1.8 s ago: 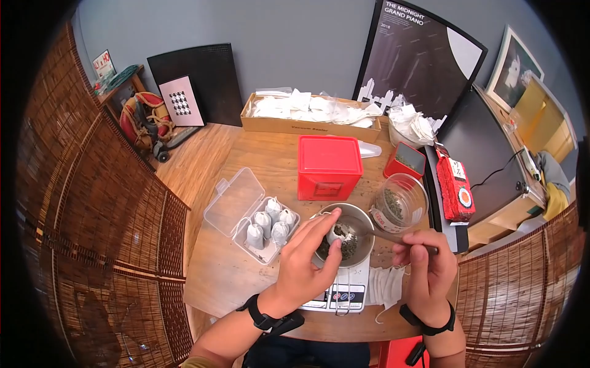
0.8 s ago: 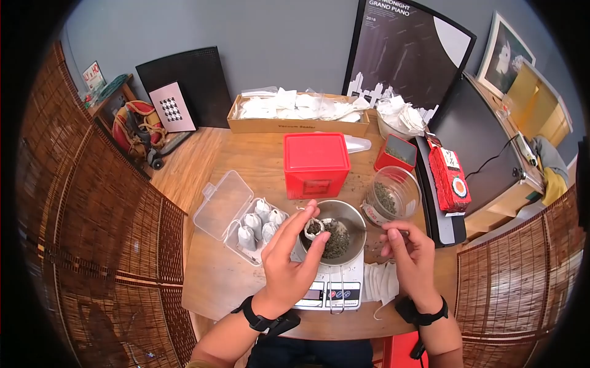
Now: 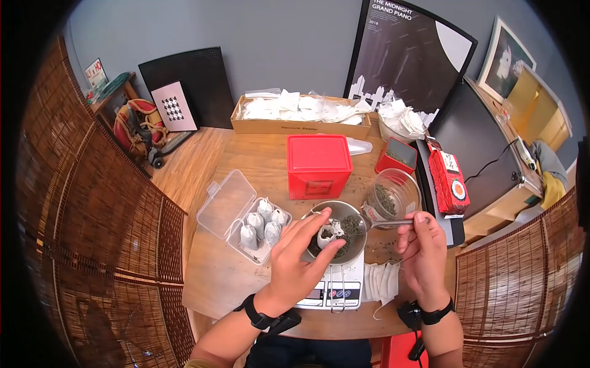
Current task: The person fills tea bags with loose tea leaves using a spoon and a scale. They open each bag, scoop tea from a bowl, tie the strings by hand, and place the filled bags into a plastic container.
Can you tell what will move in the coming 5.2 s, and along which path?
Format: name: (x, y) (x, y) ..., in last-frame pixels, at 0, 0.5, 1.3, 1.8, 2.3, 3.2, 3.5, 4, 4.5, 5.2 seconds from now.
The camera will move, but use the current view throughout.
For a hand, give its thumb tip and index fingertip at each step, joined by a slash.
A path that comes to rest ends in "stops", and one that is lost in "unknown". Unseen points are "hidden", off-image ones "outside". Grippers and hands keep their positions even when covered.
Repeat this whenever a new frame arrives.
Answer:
metal spoon: (380, 224) (377, 223) (372, 232) (369, 238) (385, 221) (381, 220) (382, 230) (384, 237) (366, 246) hidden
white drawstring tea bag: (326, 236) (326, 238) (330, 234) (326, 230) (325, 235) (331, 236) (331, 236) (335, 236) (336, 237) (354, 236)
left hand: (337, 243)/(328, 210) (338, 244)/(325, 209) (336, 240)/(326, 209) (328, 236)/(324, 208) (337, 243)/(327, 209) (322, 236)/(327, 207) (323, 235)/(326, 206) (327, 235)/(330, 211) (324, 231)/(328, 219) (336, 227)/(343, 219)
right hand: (422, 215)/(408, 216) (413, 216)/(399, 217) (387, 237)/(385, 232) (389, 227)/(378, 231) (422, 208)/(411, 210) (417, 215)/(404, 213) (410, 236)/(402, 229) (413, 248)/(406, 239) (379, 263)/(377, 251) (366, 257)/(372, 225)

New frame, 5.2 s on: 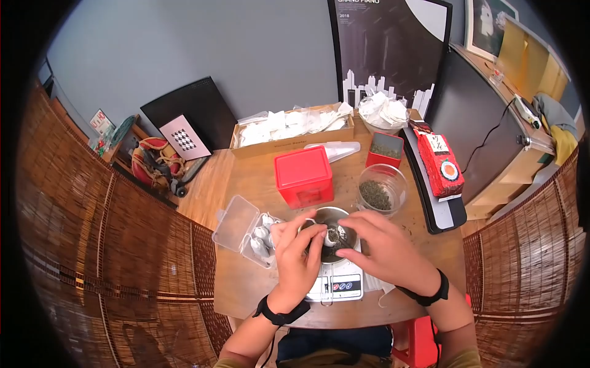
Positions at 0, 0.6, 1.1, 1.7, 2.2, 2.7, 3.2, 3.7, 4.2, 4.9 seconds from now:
white drawstring tea bag: (331, 237) (323, 235) (325, 235) (325, 237) (323, 236) (325, 240) (325, 240) (314, 246) (259, 252) (270, 249)
left hand: (317, 231)/(320, 224) (313, 231)/(315, 227) (315, 234)/(315, 229) (316, 233)/(318, 229) (312, 232)/(314, 228) (308, 236)/(310, 234) (312, 240)/(312, 236) (308, 250)/(307, 244) (239, 260)/(232, 249) (263, 275)/(257, 262)
right hand: (343, 254)/(344, 226) (331, 240)/(332, 225) (330, 247)/(330, 226) (337, 237)/(337, 231) (345, 242)/(348, 230) (324, 251)/(322, 234) (324, 246)/(326, 234) (314, 249)/(312, 241) (260, 245)/(261, 242) (308, 241)/(310, 231)

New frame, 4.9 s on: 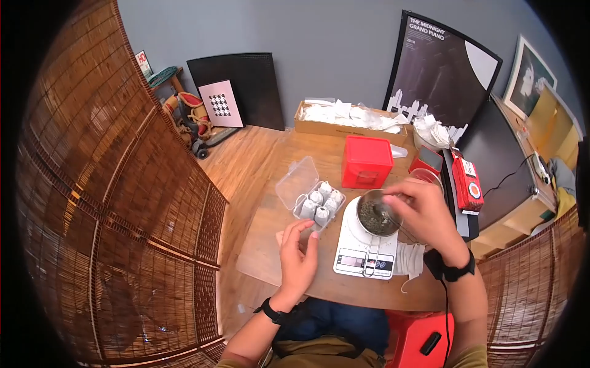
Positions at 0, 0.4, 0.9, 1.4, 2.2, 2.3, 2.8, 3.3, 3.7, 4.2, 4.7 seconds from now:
white drawstring tea bag: hidden (420, 262) (419, 262) (433, 249) (392, 200) (392, 198) (393, 200) (393, 203) (397, 208) (378, 201) (370, 196)
left hand: (315, 236)/(311, 222) (330, 232)/(326, 216) (351, 246)/(353, 232) (383, 256)/(387, 241) (396, 221)/(398, 205) (397, 220)/(399, 203) (387, 216)/(391, 203) (389, 221)/(395, 207) (387, 220)/(391, 210) (369, 205)/(369, 199) (355, 191)/(357, 184)
right hand: (388, 201)/(388, 195) (434, 258)/(434, 253) (430, 255)/(432, 252) (444, 250)/(445, 245) (403, 218)/(404, 207) (402, 216)/(404, 205) (398, 217)/(402, 207) (404, 219)/(409, 212) (400, 222)/(405, 213) (415, 223)/(425, 203) (410, 221)/(409, 211)

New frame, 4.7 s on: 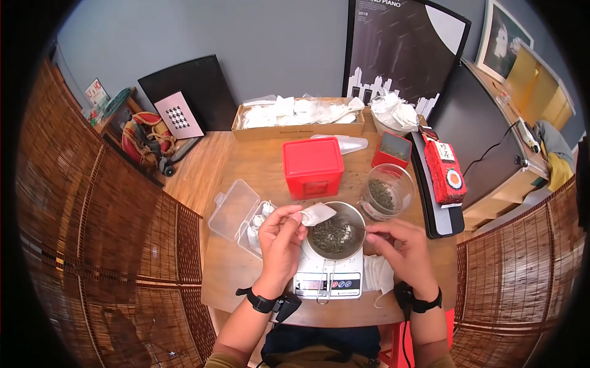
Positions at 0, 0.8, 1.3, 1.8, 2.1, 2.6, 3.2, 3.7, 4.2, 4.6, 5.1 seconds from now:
metal spoon: (363, 236) (351, 222) (360, 223) (350, 232) (351, 231) (353, 229) (355, 232) hidden hidden hidden hidden
white drawstring tea bag: (317, 215) (314, 212) (308, 213) (314, 221) (313, 220) (311, 228) (319, 231) (320, 233) (320, 230) (322, 233) (322, 226)
left hand: (296, 215)/(297, 205) (303, 222)/(303, 214) (300, 225)/(299, 214) (305, 231)/(297, 223) (304, 230)/(300, 221) (307, 231)/(297, 218) (313, 231)/(293, 208) (314, 233)/(294, 209) (325, 242)/(315, 210) (328, 241)/(324, 215) (327, 232)/(294, 200)
right hand: (369, 241)/(367, 230) (370, 227)/(365, 220) (379, 227)/(377, 220) (367, 231)/(361, 227) (371, 225)/(362, 225) (377, 222)/(369, 222) (375, 235)/(381, 223) (321, 246)/(323, 232) (325, 239)/(329, 229) (327, 240)/(328, 228) (332, 228)/(336, 223)

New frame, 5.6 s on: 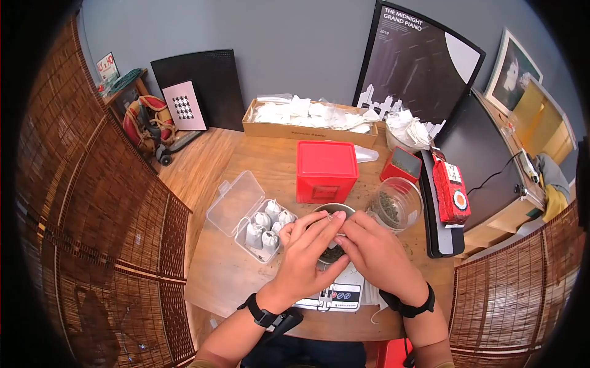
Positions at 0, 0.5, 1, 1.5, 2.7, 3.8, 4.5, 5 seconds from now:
metal spoon: hidden hidden (372, 238) (359, 233) stops
white drawstring tea bag: (334, 237) (332, 237) (327, 231) (314, 226) (322, 236) (314, 231) stops
clear round plastic jar of tea leaves: (396, 204) (396, 204) (396, 204) (396, 204) (431, 198) (367, 194) (372, 194) (373, 197)
left hand: (344, 257)/(342, 216) (347, 257)/(341, 213) (335, 246)/(326, 208) (315, 232)/(304, 199) (337, 246)/(320, 207) (306, 246)/(309, 199) (303, 248)/(309, 201) (302, 249)/(309, 200)
right hand: (339, 240)/(339, 229) (340, 240)/(341, 232) (390, 243)/(398, 224) (376, 232)/(373, 226) (429, 221)/(450, 220) (377, 239)/(386, 248) (381, 235)/(389, 246) (381, 236)/(388, 245)

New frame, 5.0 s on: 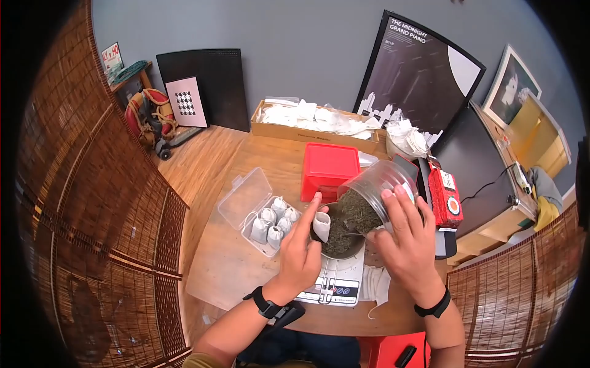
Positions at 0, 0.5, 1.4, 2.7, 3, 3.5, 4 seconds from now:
metal spoon: (360, 235) (360, 235) (360, 235) (374, 228) (371, 229) (375, 226) (383, 211)
white drawstring tea bag: (321, 226) (322, 226) (322, 226) (322, 226) (328, 230) (332, 232) (333, 232)
clear round plastic jar of tea leaves: (376, 197) (378, 197) (401, 210) stops
left hand: (308, 243)/(318, 197) (309, 243)/(318, 197) (308, 242)/(318, 197) (330, 237)/(319, 198) (332, 239)/(326, 202) (335, 239)/(333, 207) (341, 241)/(336, 205)
right hand: (382, 232)/(388, 241) (382, 233)/(388, 240) (399, 226)/(423, 226) (386, 235)/(386, 226) (390, 225)/(384, 223) (402, 219)/(392, 220) (416, 199)/(405, 201)

